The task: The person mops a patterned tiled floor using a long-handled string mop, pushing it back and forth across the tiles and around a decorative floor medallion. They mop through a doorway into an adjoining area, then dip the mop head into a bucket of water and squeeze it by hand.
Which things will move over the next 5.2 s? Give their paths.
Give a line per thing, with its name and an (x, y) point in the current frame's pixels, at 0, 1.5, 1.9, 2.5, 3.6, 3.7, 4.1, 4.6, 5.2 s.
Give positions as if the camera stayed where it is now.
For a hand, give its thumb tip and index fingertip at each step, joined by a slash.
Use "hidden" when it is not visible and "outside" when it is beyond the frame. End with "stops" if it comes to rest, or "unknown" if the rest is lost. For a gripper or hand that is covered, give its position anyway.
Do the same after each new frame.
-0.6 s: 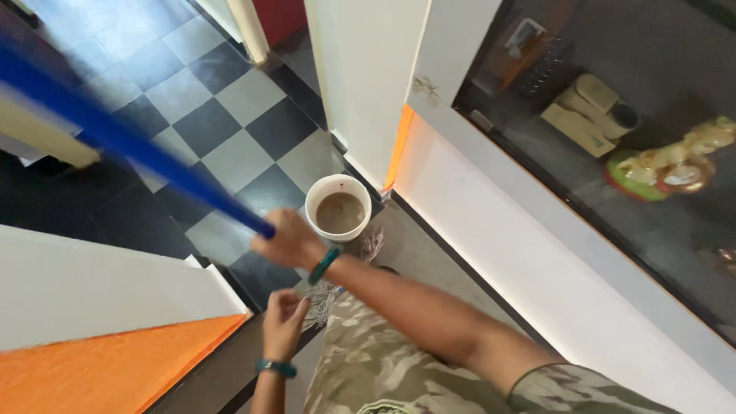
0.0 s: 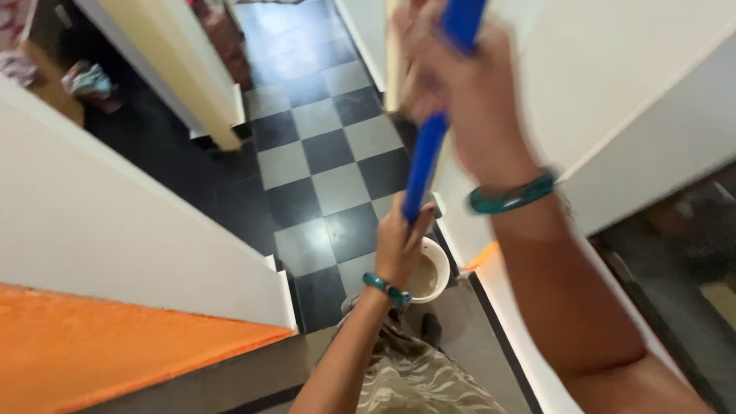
blue-handled string mop: (423, 167) hidden hidden (461, 190) (444, 154) (442, 145) (435, 176) (432, 164) (431, 176)
left hand: (430, 205)/(416, 208) outside outside (371, 248)/(369, 242) (460, 114)/(459, 102) (462, 98)/(458, 93) (459, 147)/(448, 151) (449, 115)/(443, 115) (449, 139)/(440, 136)

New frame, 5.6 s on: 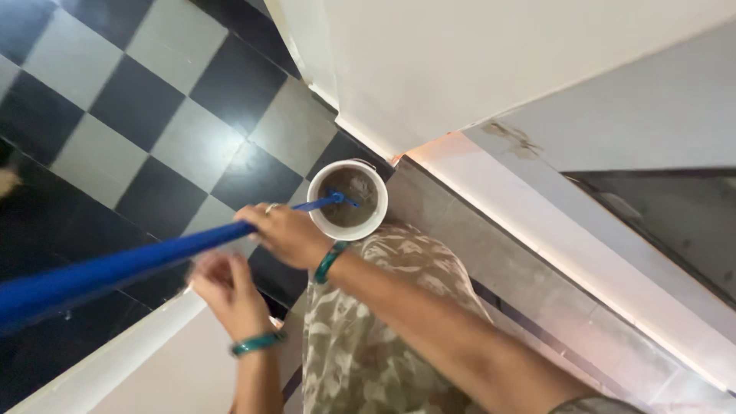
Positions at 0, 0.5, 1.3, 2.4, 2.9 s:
blue-handled string mop: (230, 232) (295, 272) (336, 271) (342, 260) (350, 259)
left hand: (236, 256)/(219, 257) (337, 262)/(329, 243) (337, 300)/(329, 306) (342, 291)/(345, 302) (312, 275)/(354, 274)
right hand: (250, 236)/(240, 217) (239, 321)/(235, 309) (357, 264)/(354, 270) (340, 229)/(341, 235) (347, 266)/(341, 277)

